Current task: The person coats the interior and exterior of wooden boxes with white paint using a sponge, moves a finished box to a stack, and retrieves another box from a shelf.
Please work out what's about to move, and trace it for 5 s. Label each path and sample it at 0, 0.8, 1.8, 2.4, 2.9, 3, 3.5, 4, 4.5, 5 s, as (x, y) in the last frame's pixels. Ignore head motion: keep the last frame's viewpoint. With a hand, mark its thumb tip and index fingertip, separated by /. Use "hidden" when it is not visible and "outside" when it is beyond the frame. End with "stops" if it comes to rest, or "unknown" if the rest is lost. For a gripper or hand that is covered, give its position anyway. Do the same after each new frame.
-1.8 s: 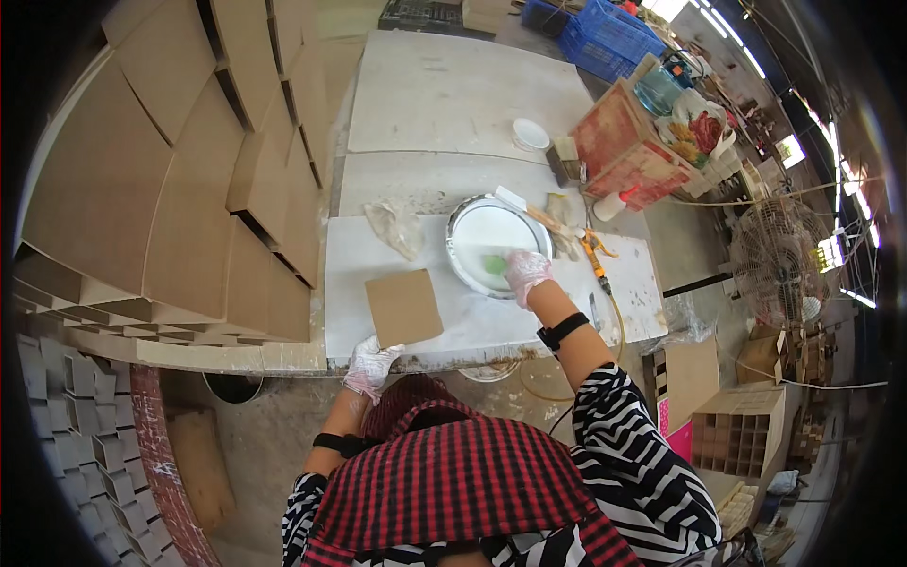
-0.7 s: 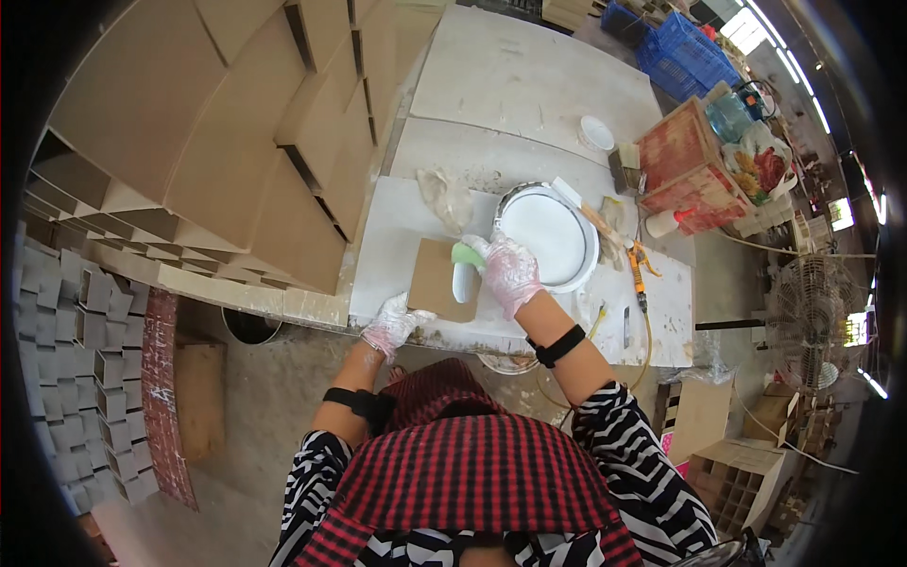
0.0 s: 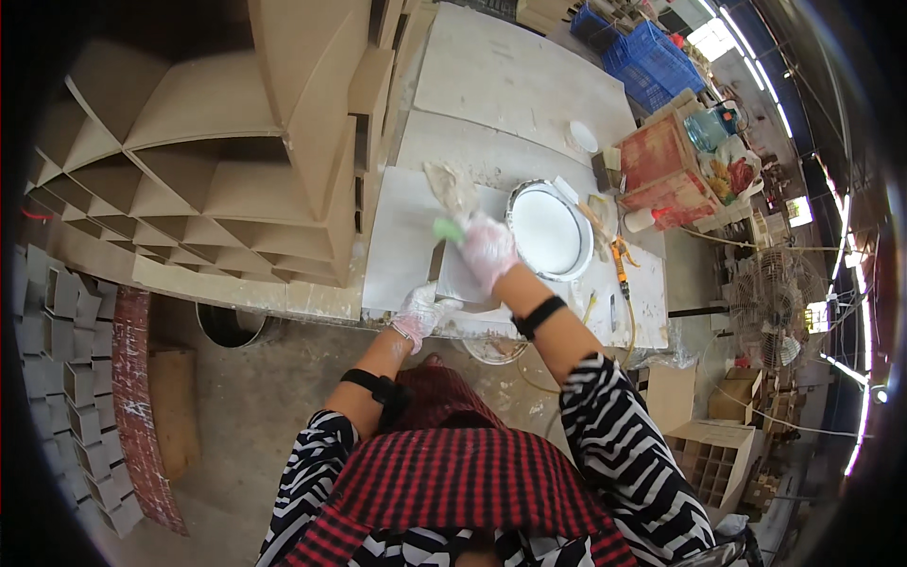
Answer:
green sponge: (448, 230) (480, 319) (477, 252) (454, 302) (443, 271) (462, 211) (532, 259) (544, 274) (504, 303) (473, 251)
left hand: (458, 307)/(459, 290) (454, 301)/(457, 288) (451, 308)/(451, 292) (439, 306)/(444, 289) (443, 313)/(447, 293) (440, 308)/(441, 289) (423, 225)/(470, 242) (424, 254)/(454, 245) (402, 219)/(466, 219) (435, 220)/(483, 226)
right hand: (458, 238)/(450, 226) (490, 329)/(471, 302) (488, 253)/(476, 225) (470, 293)/(456, 273) (456, 276)/(444, 254) (470, 228)/(467, 207) (538, 249)/(527, 245) (556, 262)/(532, 251) (522, 297)/(509, 265) (488, 261)/(465, 237)

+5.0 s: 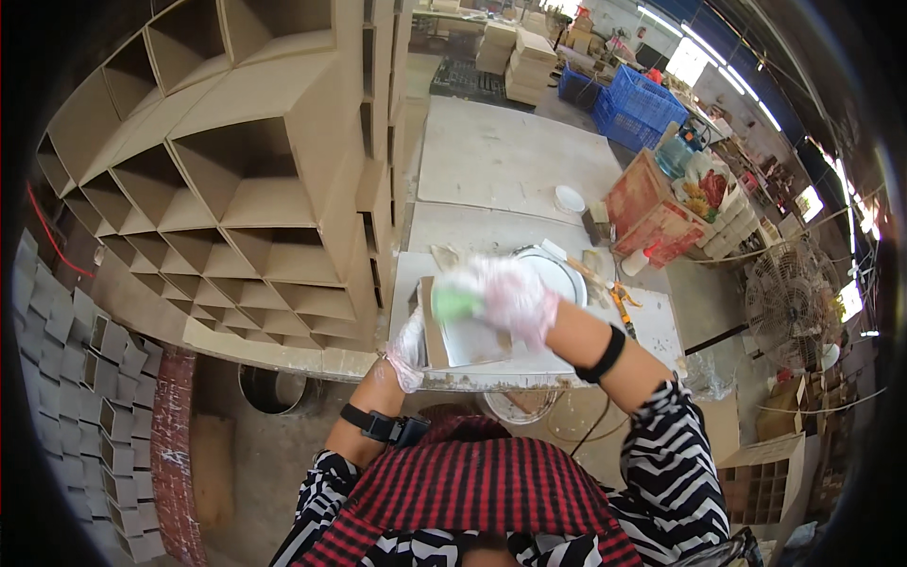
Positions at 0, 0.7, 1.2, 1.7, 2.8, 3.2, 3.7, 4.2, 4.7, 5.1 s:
small wooden box: (462, 327) (454, 324) (457, 304) (467, 316) (451, 299) (451, 295) (445, 293) (465, 320) (457, 319) (461, 310)
green sponge: (455, 302) (438, 321) (446, 355) (481, 251) (494, 283) (491, 295) (482, 372) (495, 247) (493, 295) (455, 361)
left hand: (429, 285)/(470, 287) (418, 278)/(460, 280) (422, 266)/(470, 269) (424, 276)/(469, 281) (422, 268)/(453, 260) (442, 273)/(467, 260) (422, 264)/(455, 261) (439, 284)/(472, 285) (427, 283)/(462, 284) (433, 280)/(476, 289)
right hand: (468, 308)/(447, 292) (462, 341)/(430, 307) (476, 355)/(434, 347) (493, 274)/(474, 246) (506, 313)/(482, 285) (512, 318)/(477, 299) (499, 362)/(468, 346) (503, 269)/(485, 249) (501, 302)/(480, 276) (484, 347)/(451, 337)

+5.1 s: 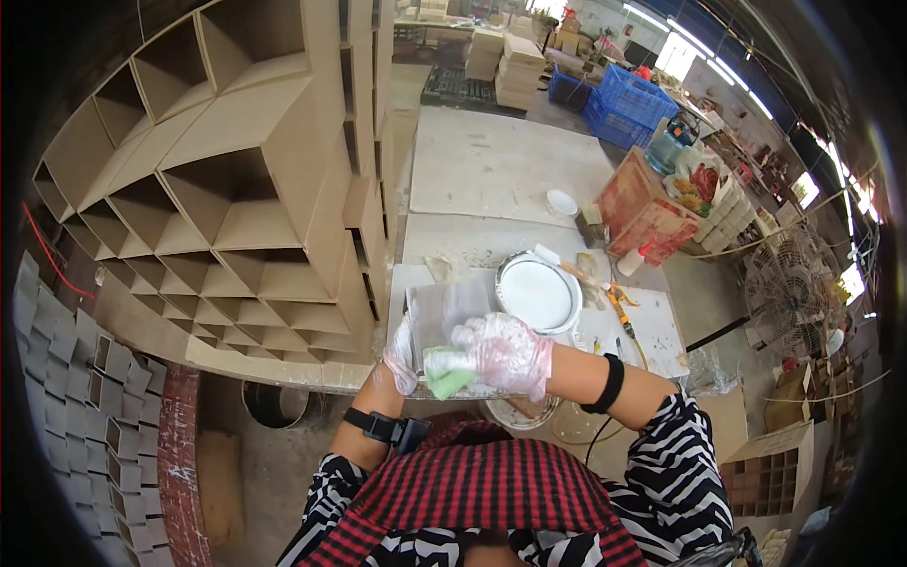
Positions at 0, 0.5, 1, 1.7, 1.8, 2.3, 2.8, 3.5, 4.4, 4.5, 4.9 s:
small wooden box: (452, 319) (445, 321) (439, 322) (455, 327) (454, 332) (445, 326) (446, 308) (456, 318) (438, 290) stops
green sponge: (448, 370) (418, 328) (500, 253) (426, 282) (452, 233) (425, 313) (432, 344) (510, 275) (459, 334) (499, 292) (501, 286)
right hand: (476, 355)/(443, 347) (441, 326)/(413, 306) (494, 258)/(488, 230) (443, 288)/(420, 266) (463, 250)/(449, 221) (455, 307)/(421, 291) (456, 342)/(425, 334) (508, 268)/(501, 244) (479, 340)/(462, 311) (496, 319)/(484, 287) (498, 311)/(489, 279)

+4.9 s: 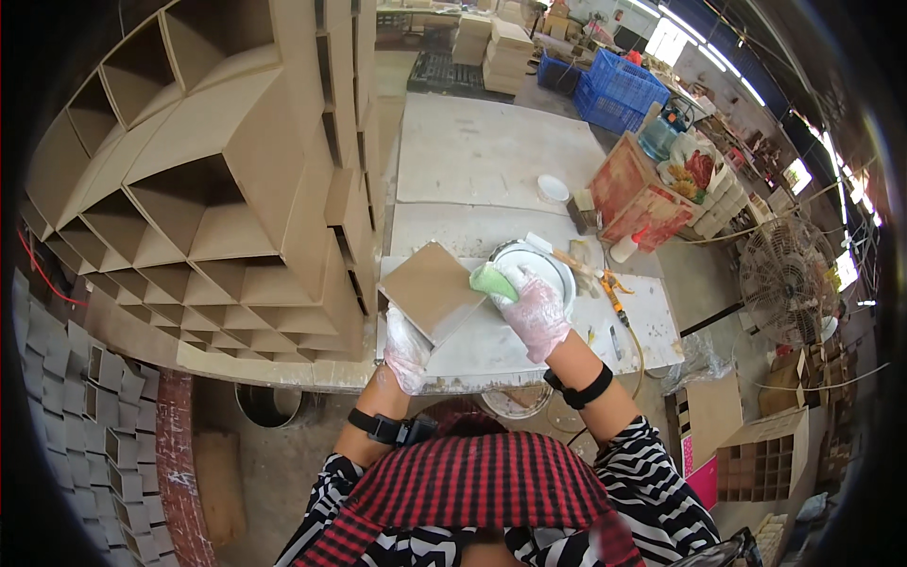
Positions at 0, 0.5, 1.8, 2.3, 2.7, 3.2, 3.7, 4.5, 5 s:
small wooden box: (431, 291) (428, 291) (460, 322) (456, 322) (465, 326) (448, 321) (444, 331) (438, 326) (451, 330)
green sponge: (493, 281) (471, 312) (426, 352) (464, 277) (449, 286) (436, 349) (452, 282) (471, 291) (480, 287)
left hand: (402, 276)/(436, 265) (398, 278)/(431, 265) (443, 298)/(471, 291) (423, 292)/(451, 285) (422, 293)/(458, 289) (415, 303)/(456, 307) (400, 293)/(447, 294) (405, 294)/(441, 283) (397, 291)/(449, 291)
right hand: (490, 306)/(481, 273) (489, 319)/(479, 288) (453, 339)/(420, 323) (469, 291)/(460, 266) (459, 311)/(438, 284) (452, 338)/(430, 324) (475, 307)/(444, 279) (487, 318)/(463, 294) (486, 312)/(464, 291)

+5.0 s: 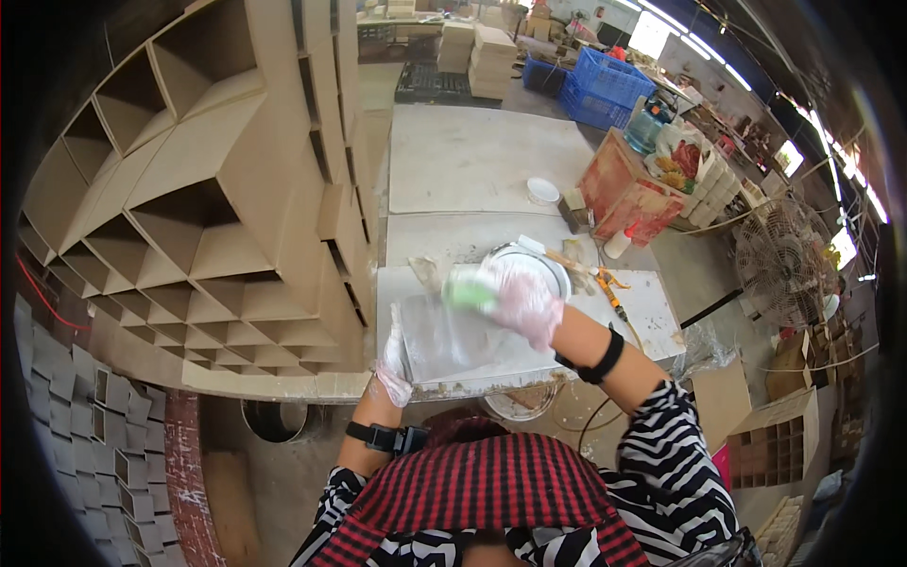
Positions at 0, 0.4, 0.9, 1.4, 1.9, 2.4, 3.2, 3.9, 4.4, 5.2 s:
small wooden box: (445, 336) (444, 340) (444, 342) (444, 343) (433, 337) (451, 325) (459, 329) (477, 329) (467, 330) (434, 354)
green sponge: (469, 292) (470, 293) (445, 344) (410, 387) (492, 292) (515, 322) (502, 315) (474, 296) (473, 254) (515, 297)
left hand: (390, 302)/(441, 298) (388, 305)/(437, 299) (397, 309)/(445, 310) (419, 322)/(448, 318) (408, 323)/(431, 312) (420, 318)/(443, 307) (435, 313)/(460, 304) (459, 302)/(476, 296) (435, 308)/(460, 302) (397, 340)/(428, 329)
right hand: (478, 316)/(454, 297) (477, 319)/(455, 299) (457, 344)/(434, 331) (423, 365)/(396, 350) (492, 281)/(486, 271) (516, 312)/(506, 300) (514, 323)/(495, 303) (491, 324)/(472, 306) (477, 271)/(466, 247) (520, 303)/(527, 297)

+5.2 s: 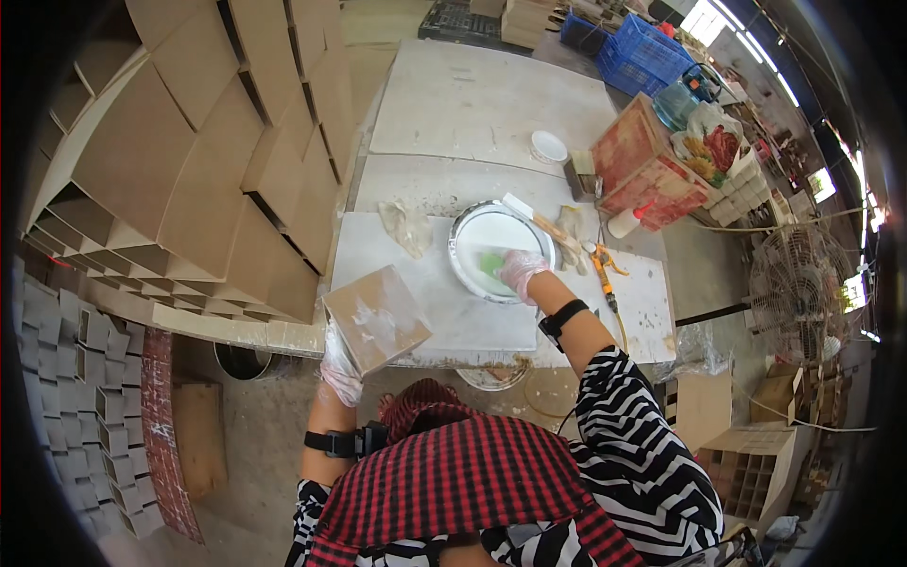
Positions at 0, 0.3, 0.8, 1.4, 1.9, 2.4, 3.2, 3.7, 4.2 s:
small wooden box: (377, 319) (381, 312) (405, 299) (413, 304) (393, 298) (394, 302) (409, 317) (402, 316) (414, 319)
green sponge: (492, 264) (526, 254) (473, 282) (387, 272) (416, 348) (451, 310) (381, 257) (393, 249) (395, 217)
left hand: (338, 299)/(374, 290) (341, 293)/(374, 285) (377, 273)/(410, 269) (387, 270)/(414, 263) (360, 265)/(396, 258) (366, 267)/(400, 259) (375, 278)/(416, 280) stops
right hand: (496, 272)/(507, 266) (523, 248)/(518, 253) (475, 293)/(463, 275) (399, 292)/(378, 270) (430, 345)/(392, 332) (464, 317)/(432, 298) (387, 275)/(376, 254) (404, 276)/(373, 248) (407, 241)/(394, 216)

